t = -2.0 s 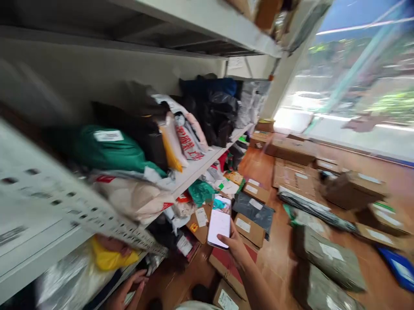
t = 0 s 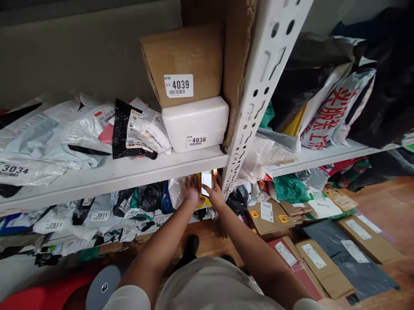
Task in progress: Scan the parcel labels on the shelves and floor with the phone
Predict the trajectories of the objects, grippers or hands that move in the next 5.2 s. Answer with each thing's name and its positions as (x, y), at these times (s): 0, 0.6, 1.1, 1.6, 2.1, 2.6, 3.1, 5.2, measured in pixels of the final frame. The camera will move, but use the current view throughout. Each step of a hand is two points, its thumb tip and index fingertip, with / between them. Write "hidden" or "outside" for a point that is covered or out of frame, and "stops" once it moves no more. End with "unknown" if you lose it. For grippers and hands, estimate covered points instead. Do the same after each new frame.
smartphone: (206, 183) (206, 183) (207, 183) (207, 184) (216, 196) (212, 199) (214, 200) (221, 219)
yellow plastic parcel: (202, 201) (201, 202) (202, 202) (193, 193) (188, 195) (186, 196) (186, 196) (190, 191)
left hand: (204, 198)/(198, 181) (203, 199)/(196, 183) (203, 199)/(196, 183) (183, 185)/(182, 185) (210, 186)/(204, 180) (201, 193)/(194, 185) (201, 193)/(194, 188) (199, 194)/(196, 188)
right hand: (205, 179)/(204, 173) (203, 180)/(204, 174) (204, 180)/(204, 174) (206, 180)/(204, 175) (219, 193)/(213, 188) (217, 191)/(208, 190) (218, 190)/(208, 194) (236, 232)/(215, 208)

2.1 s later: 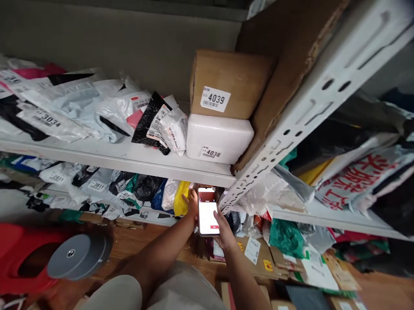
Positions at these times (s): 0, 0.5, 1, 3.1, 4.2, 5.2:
smartphone: (208, 211) (203, 212) (205, 214) (205, 236) (210, 253) (249, 303)
yellow plastic parcel: (182, 198) (179, 199) (180, 199) (187, 196) (187, 196) (192, 208)
left hand: (205, 198)/(201, 190) (194, 202)/(190, 191) (194, 201)/(189, 194) (192, 201)/(191, 194) (195, 198)/(190, 192) unknown
right hand: (212, 210)/(208, 202) (211, 206)/(202, 202) (213, 206)/(201, 205) (215, 257)/(203, 223) (220, 277)/(207, 239) outside/(241, 270)

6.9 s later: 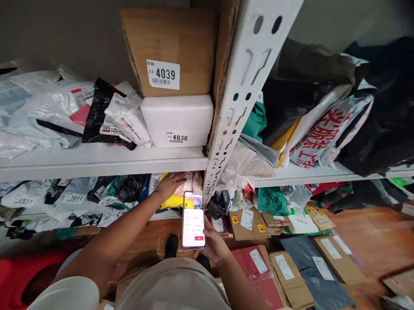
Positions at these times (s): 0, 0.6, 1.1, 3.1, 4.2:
smartphone: (193, 220) (187, 194) (187, 194) (196, 223) (185, 191)
pink plastic parcel: (185, 183) hidden hidden (179, 186) (159, 184)
pale pinkish-white parcel: (197, 183) (197, 183) (197, 183) (197, 183) (171, 179)
left hand: (178, 185)/(187, 182) (177, 188)/(179, 179) (177, 187)/(178, 178) (188, 179)/(191, 174) (177, 184)/(176, 186)
right hand: (201, 232)/(195, 210) (192, 194)/(187, 185) (193, 193)/(188, 186) (200, 244)/(200, 209) (186, 197)/(187, 186)

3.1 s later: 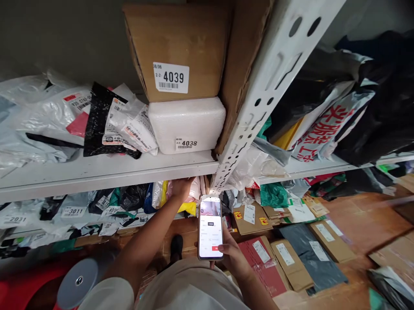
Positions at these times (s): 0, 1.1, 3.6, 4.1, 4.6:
smartphone: (210, 227) (195, 195) (204, 228) (209, 227) (211, 224)
pink plastic parcel: (188, 189) (169, 189) (177, 190) stops
pale pinkish-white parcel: (196, 187) (177, 183) hidden (196, 187) (196, 188)
left hand: (194, 181)/(197, 176) (184, 187)/(182, 189) unknown
right hand: (218, 249)/(212, 212) (197, 201)/(197, 190) (210, 251)/(207, 213) (215, 249)/(212, 212) (216, 242)/(213, 210)

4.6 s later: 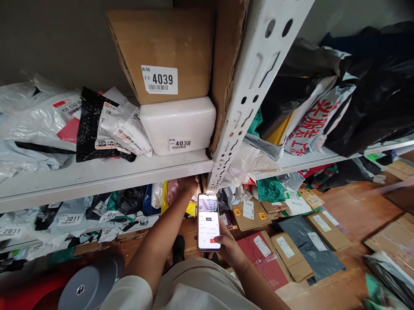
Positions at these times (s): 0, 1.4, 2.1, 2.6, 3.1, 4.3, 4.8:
smartphone: (208, 222) (195, 197) (195, 198) (193, 200) (194, 218) (188, 234) (183, 236)
yellow plastic parcel: (169, 198) (169, 198) (169, 198) (169, 198) (169, 198) (169, 198) (159, 202)
pink plastic parcel: (173, 190) (173, 190) (173, 190) (173, 190) (173, 190) hidden (186, 187)
left hand: (201, 179)/(197, 178) (183, 189)/(184, 190) (184, 190)/(184, 190) unknown
right hand: (214, 240)/(210, 209) (201, 198)/(195, 188) (197, 215)/(196, 188) (195, 220)/(194, 193) (201, 233)/(194, 206) (184, 228)/(182, 228) unknown

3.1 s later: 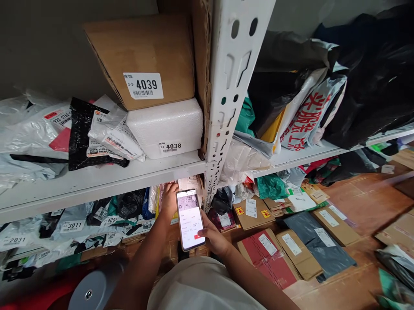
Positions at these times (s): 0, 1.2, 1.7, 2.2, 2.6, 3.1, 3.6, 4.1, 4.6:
smartphone: (190, 220) (187, 235) (181, 238) (177, 241) (219, 251) (199, 278) (207, 265) stops
yellow plastic parcel: (159, 201) (159, 201) (155, 205) (172, 202) stops
pink plastic parcel: (162, 194) hidden (184, 188) stops
pale pinkish-white parcel: (186, 184) hidden (195, 187) stops
right hand: (197, 235)/(190, 208) (182, 230)/(181, 230) unknown

